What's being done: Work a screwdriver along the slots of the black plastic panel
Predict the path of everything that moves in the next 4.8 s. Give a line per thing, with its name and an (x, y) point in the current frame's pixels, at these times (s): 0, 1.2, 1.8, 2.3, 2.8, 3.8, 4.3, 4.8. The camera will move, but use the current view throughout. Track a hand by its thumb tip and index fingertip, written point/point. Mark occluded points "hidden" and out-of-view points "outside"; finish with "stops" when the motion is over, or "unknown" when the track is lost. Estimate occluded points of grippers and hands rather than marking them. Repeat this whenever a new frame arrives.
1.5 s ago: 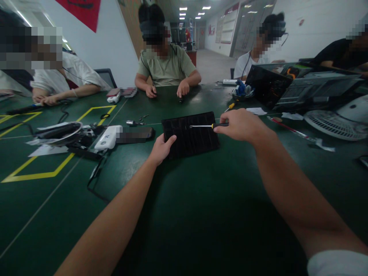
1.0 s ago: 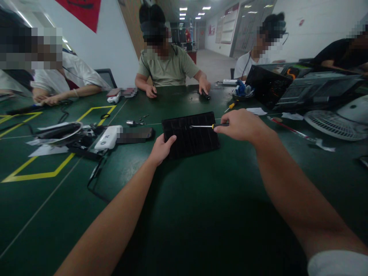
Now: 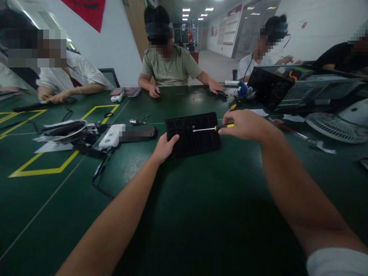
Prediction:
yellow and black screwdriver: (217, 128) (293, 136) (304, 145) stops
black plastic slotted panel: (194, 135) (201, 135) (202, 131) (223, 132) (247, 123) (283, 131) (254, 139) (222, 148)
small black plastic stand neck: hidden hidden hidden (212, 136) (238, 129) (239, 132) stops
small silver screw: (193, 126) (201, 126) (203, 125) (221, 126) hidden hidden hidden hidden
left hand: (181, 135)/(178, 135) (189, 146)/(186, 137) (181, 152)/(185, 145) (182, 149)/(184, 144) (183, 149)/(184, 144) (182, 148)/(185, 145) (182, 149)/(185, 145) (183, 143)/(183, 139)
right hand: (219, 131)/(224, 128) (292, 137)/(302, 134) (191, 157)/(200, 137) (224, 158)/(227, 140) (249, 141)/(255, 130) (284, 136)/(282, 132) unknown

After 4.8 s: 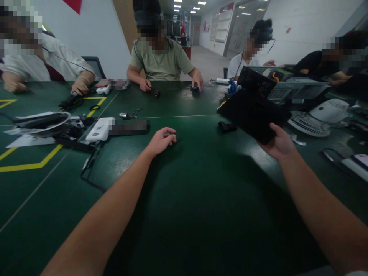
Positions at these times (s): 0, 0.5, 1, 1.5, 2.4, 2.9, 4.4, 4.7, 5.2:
black plastic slotted panel: (214, 141) (181, 150) (185, 154) stops
small black plastic stand neck: (227, 127) (227, 127) (227, 127) (225, 127) (226, 129) (232, 124) (186, 141) stops
left hand: (175, 137)/(175, 133) (157, 123)/(169, 127) (165, 136)/(168, 135) (165, 137)/(168, 136) (174, 138)/(174, 139) stops

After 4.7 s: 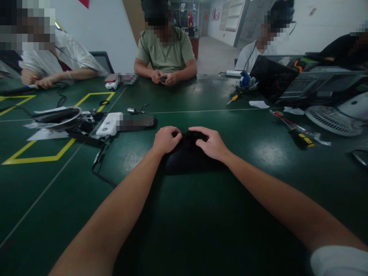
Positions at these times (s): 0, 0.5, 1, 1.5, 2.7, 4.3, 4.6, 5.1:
black plastic slotted panel: (194, 155) (194, 155) (194, 155) (194, 155) (198, 155) (227, 140) (222, 133) (187, 135)
small black plastic stand neck: (194, 137) (196, 137) (196, 137) (196, 137) hidden (203, 131) (204, 130) hidden
left hand: (180, 134)/(181, 136) (180, 134)/(181, 136) (180, 134)/(181, 136) (179, 133)/(180, 135) (209, 144)/(206, 133) (204, 124)/(201, 125) (202, 123)/(201, 124) (174, 102)/(181, 115)
right hand: (196, 141)/(186, 130) (195, 141)/(187, 127) (233, 139)/(233, 135) (269, 123)/(276, 120) (225, 136)/(220, 137) unknown

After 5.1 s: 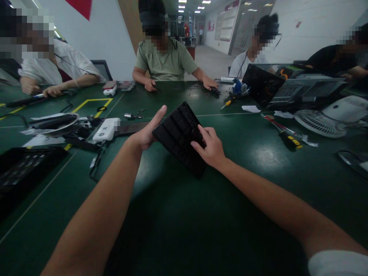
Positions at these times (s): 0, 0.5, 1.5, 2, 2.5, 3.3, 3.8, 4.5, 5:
black plastic slotted panel: (181, 140) (185, 144) (195, 139) stops
left hand: (168, 109)/(175, 120) (167, 133)/(170, 136) (180, 144)/(178, 135) (180, 147)/(182, 138) stops
right hand: (191, 142)/(194, 124) (197, 139)/(208, 117) (228, 124)/(223, 123) (200, 130)/(200, 128) (195, 133)/(193, 132) (193, 131)/(196, 130) (194, 132)/(197, 129) (197, 132)/(193, 130) (192, 132)/(199, 134)

